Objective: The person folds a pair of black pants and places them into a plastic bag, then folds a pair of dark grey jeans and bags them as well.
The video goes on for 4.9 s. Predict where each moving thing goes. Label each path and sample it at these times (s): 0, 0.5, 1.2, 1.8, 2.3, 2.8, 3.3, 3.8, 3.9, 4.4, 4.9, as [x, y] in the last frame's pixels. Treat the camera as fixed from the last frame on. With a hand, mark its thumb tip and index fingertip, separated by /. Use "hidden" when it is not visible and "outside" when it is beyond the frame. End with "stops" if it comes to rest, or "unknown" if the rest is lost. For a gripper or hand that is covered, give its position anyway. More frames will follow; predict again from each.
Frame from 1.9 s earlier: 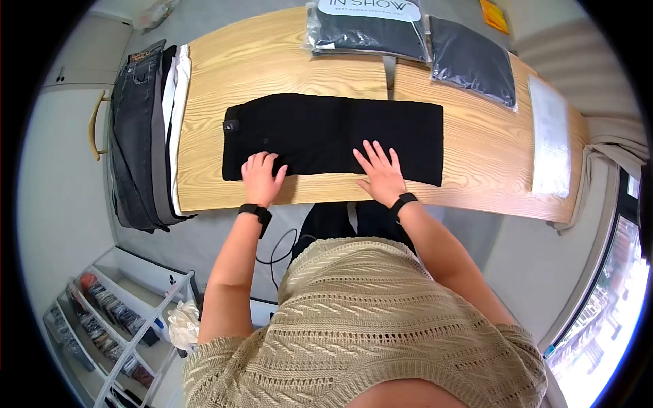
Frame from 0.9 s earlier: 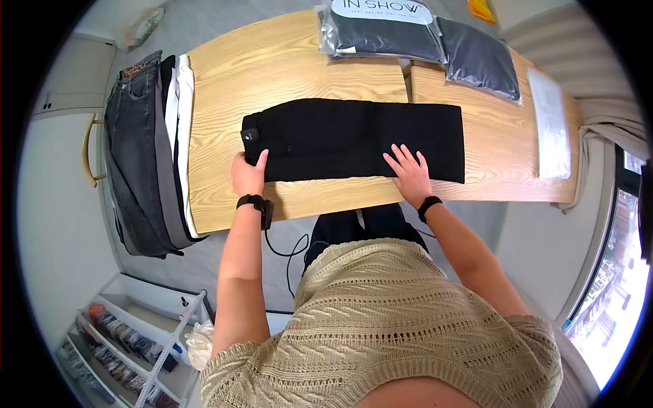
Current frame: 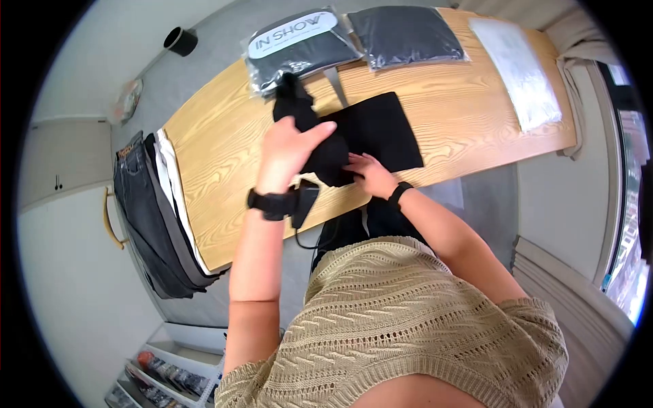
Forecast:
black pants: [352, 138] [373, 127] [359, 125] [310, 156] [310, 156] [350, 143] [366, 138] [363, 139] [362, 141] [358, 141] [357, 140]
left hand: [329, 124]/[307, 130] [372, 148]/[375, 142] [367, 158]/[336, 125] [239, 202]/[220, 206] [309, 186]/[316, 161] [323, 183]/[327, 152] stops
right hand: [357, 174]/[344, 163] [424, 118]/[416, 128] [349, 144]/[357, 108] [368, 182]/[360, 155] [335, 180]/[329, 154] [452, 126]/[446, 112] [453, 124]/[457, 119] [432, 132]/[431, 125] [426, 136]/[428, 128] [433, 130]/[432, 113] [415, 133]/[422, 117]

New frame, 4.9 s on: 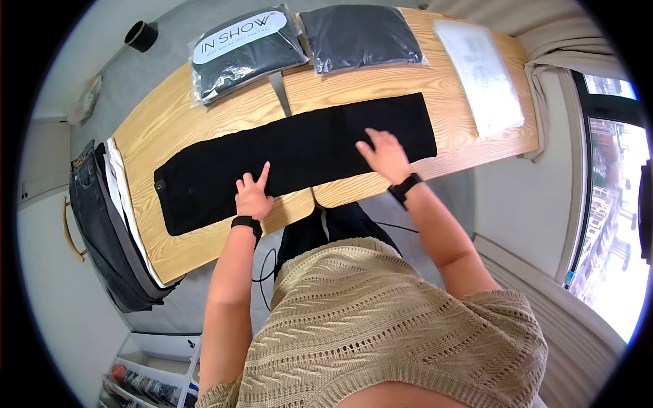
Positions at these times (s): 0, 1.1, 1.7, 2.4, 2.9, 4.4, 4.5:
black pants: [298, 151] [322, 139] [308, 143] [253, 165] [251, 165] [291, 140] [295, 137]
left hand: [265, 195]/[268, 161] [277, 191]/[280, 153] [277, 189]/[280, 153] [261, 173]/[261, 172] [261, 174]/[251, 170] [342, 148]/[339, 129] [300, 158]/[302, 142]
right hand: [360, 143]/[370, 126] [429, 122]/[430, 132] [383, 136]/[389, 147] [306, 174]/[288, 157] [315, 162]/[315, 138] [289, 179]/[283, 163] [292, 183]/[287, 164]

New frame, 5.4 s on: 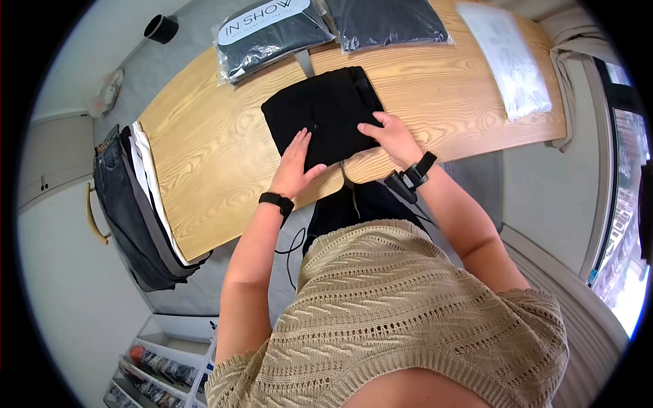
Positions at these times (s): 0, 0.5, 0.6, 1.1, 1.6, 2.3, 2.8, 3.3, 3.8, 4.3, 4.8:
black pants: [324, 116] [328, 109] [328, 107] [326, 106] [325, 104] [326, 103] [346, 119] [343, 124] stops
clear plastic bag: [506, 59] [506, 59] [506, 59] [506, 59] [506, 59] [506, 59] [506, 59] [508, 56] [512, 54] [420, 89] [361, 131]
left hand: [323, 163]/[309, 131] [319, 149]/[311, 125] [321, 149]/[313, 125] [321, 145]/[315, 125] [333, 147]/[349, 123] [329, 150]/[349, 126] [372, 166]/[381, 141] [369, 168]/[374, 145] [369, 166]/[376, 144] [366, 167]/[371, 144] [323, 161]/[315, 115]
right hand: [359, 126]/[363, 114] [362, 112]/[370, 105] [366, 112]/[377, 102] [369, 124]/[350, 105] [380, 115]/[363, 111] [388, 109]/[364, 99] [417, 143]/[398, 123] [499, 89]/[504, 92] [508, 74]/[509, 77] [373, 114]/[373, 117] [308, 192]/[313, 192]

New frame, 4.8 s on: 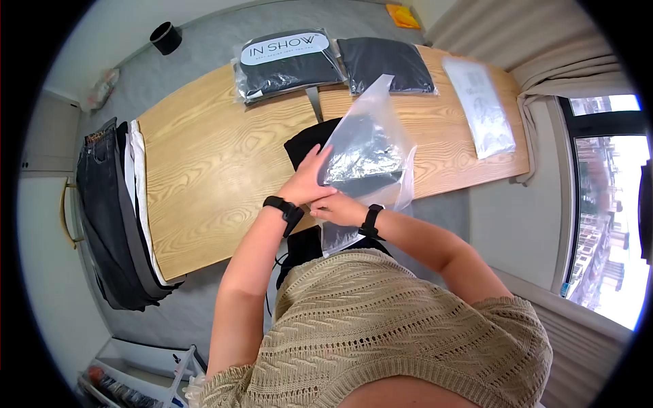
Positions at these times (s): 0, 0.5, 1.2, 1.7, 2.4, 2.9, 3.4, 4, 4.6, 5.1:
black pants: [340, 160] [340, 160] [340, 160] [347, 160] [311, 172] [244, 209] [240, 211] [246, 201] [258, 197] [261, 196]
clear plastic bag: [367, 161] [328, 162] [206, 183] [206, 184] [200, 191] stops
left hand: [332, 185]/[331, 143] [281, 161]/[288, 149] [187, 220]/[173, 199] [264, 219]/[265, 200] [287, 209]/[269, 195] [233, 250]/[226, 250] [230, 248]/[211, 245] [264, 232]/[235, 222] [279, 230]/[251, 211] [280, 227]/[262, 209]
right hand: [314, 213]/[318, 214] [326, 198]/[324, 191] [272, 198]/[260, 184] [370, 154]/[393, 140] [335, 163]/[344, 150] [252, 199]/[266, 182] [255, 205]/[260, 175] [263, 215]/[238, 203] [267, 197]/[265, 192] [267, 210]/[269, 183]

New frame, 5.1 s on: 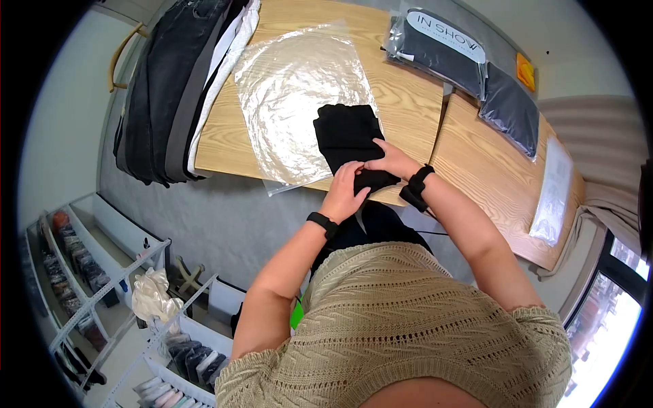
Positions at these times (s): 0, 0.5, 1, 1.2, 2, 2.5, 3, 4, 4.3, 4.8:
black pants: [352, 145] [403, 144] [430, 159] [418, 166] [381, 187] [385, 177] [356, 141] [327, 128] [326, 126] [296, 76]
clear plastic bag: [305, 105] [305, 105] [314, 101] [327, 94] [326, 95] [330, 103] [328, 105] [320, 120] [320, 120] [311, 110]
left hand: [365, 186]/[361, 160] [297, 185]/[297, 175] [310, 163]/[309, 161] [332, 163]/[339, 154] [319, 171]/[333, 137] [326, 168]/[344, 133] [346, 179]/[372, 148] [346, 218]/[355, 207] [337, 203]/[337, 184] [335, 206]/[334, 184]
right hand: [364, 164]/[372, 139] [417, 165]/[422, 141] [443, 184]/[451, 163] [432, 200]/[439, 174] [401, 212]/[401, 190] [398, 190]/[399, 167] [365, 153]/[367, 140] [348, 167]/[358, 156] [351, 143]/[347, 148] [332, 86]/[319, 89]

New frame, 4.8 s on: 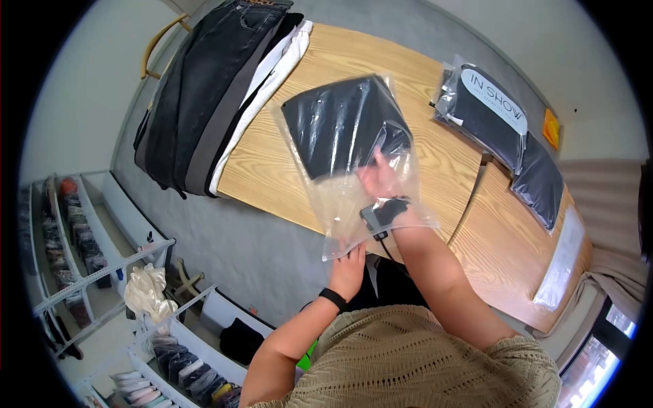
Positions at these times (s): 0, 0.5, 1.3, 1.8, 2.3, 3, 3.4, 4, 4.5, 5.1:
black pants: [345, 124] [344, 123] [355, 134] [418, 249] [440, 217] [392, 181] [386, 171] [385, 166] [383, 198] [382, 196]
clear plastic bag: [354, 165] [359, 166] [368, 182] [447, 252] [481, 232] [391, 226] [390, 219] [392, 198] [386, 201] [384, 197]
left hand: [357, 261]/[360, 239] [366, 282]/[366, 275] [308, 248]/[309, 258] [109, 281]/[144, 334] [126, 238]/[159, 294] [309, 276]/[311, 284] [317, 223]/[331, 208] [340, 229]/[348, 216] [315, 207]/[325, 223] [314, 201]/[320, 229]
right hand: [378, 141]/[364, 140] [382, 264]/[373, 254] [441, 200]/[438, 215] [629, 225]/[617, 239] [619, 242]/[609, 251] [452, 274]/[451, 282] [448, 227]/[433, 213] [442, 223]/[432, 211] [451, 217]/[441, 227] [453, 200]/[447, 204]

